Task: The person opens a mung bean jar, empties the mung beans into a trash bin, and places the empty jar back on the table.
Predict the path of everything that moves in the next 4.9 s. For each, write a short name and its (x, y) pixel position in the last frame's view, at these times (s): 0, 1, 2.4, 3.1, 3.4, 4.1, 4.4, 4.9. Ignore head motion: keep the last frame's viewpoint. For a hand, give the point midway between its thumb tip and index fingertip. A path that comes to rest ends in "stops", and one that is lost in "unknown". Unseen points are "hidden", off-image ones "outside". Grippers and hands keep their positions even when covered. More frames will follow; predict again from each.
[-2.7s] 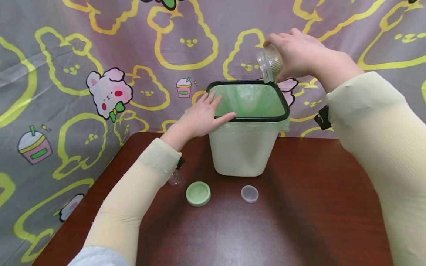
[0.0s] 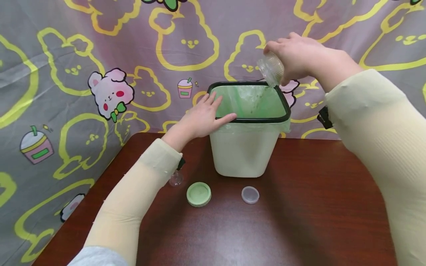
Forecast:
clear ribbed glass jar: (272, 69) (268, 69) (268, 71) (268, 65) (267, 68) (266, 70) (265, 70) (263, 64)
right hand: (275, 67) (272, 68) (272, 69) (271, 61) (270, 64) (269, 65) (270, 66) (267, 61)

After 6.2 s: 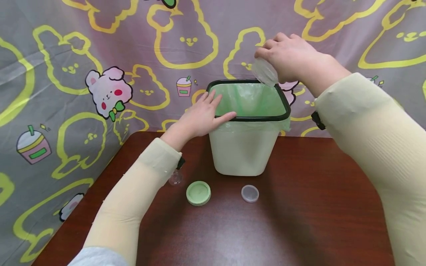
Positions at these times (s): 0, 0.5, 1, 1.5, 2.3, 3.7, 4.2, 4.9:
clear ribbed glass jar: (266, 70) (265, 67) (264, 64) (267, 67) (271, 67) (305, 70) (328, 96) (316, 153)
right hand: (270, 65) (267, 57) (267, 57) (270, 63) (273, 65) (305, 67) (326, 97) (314, 154)

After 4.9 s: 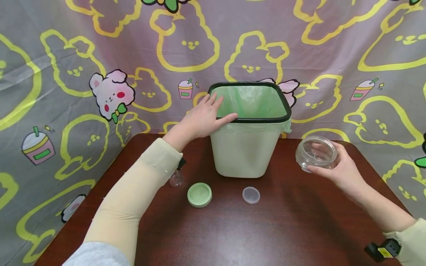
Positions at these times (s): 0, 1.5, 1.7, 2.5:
clear ribbed glass jar: (316, 154) (289, 187) (288, 188) hidden
right hand: (314, 155) (290, 187) (289, 188) unknown

